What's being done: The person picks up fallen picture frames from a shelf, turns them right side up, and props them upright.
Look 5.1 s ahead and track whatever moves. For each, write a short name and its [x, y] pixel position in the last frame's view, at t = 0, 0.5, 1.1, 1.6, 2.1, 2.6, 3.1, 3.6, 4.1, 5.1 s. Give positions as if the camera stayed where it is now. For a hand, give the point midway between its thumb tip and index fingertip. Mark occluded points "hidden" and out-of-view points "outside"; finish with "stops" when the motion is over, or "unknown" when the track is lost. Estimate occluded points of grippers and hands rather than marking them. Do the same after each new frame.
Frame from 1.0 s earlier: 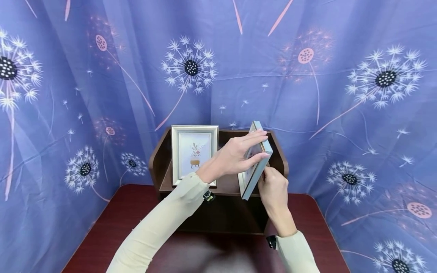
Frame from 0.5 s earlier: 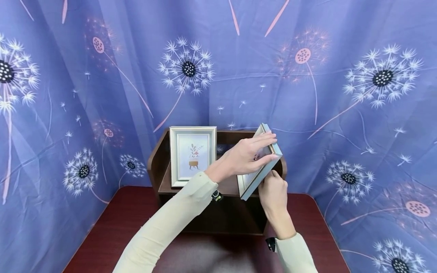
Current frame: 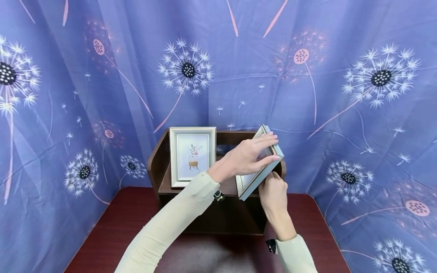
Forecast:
silver picture frame with pink bouquet print: [259, 163] [255, 164] [252, 163] [253, 163] [254, 163] [254, 164] [253, 163] [252, 162] [251, 162] [248, 160]
left hand: [280, 152] [274, 146] [245, 139] [243, 146] [240, 150] [238, 156] [233, 158] [230, 160] [230, 162] [229, 164]
right hand: [267, 181] [271, 179] [282, 165] [289, 154] [284, 154] [286, 151] [287, 145] [284, 139] [280, 136] [272, 132]

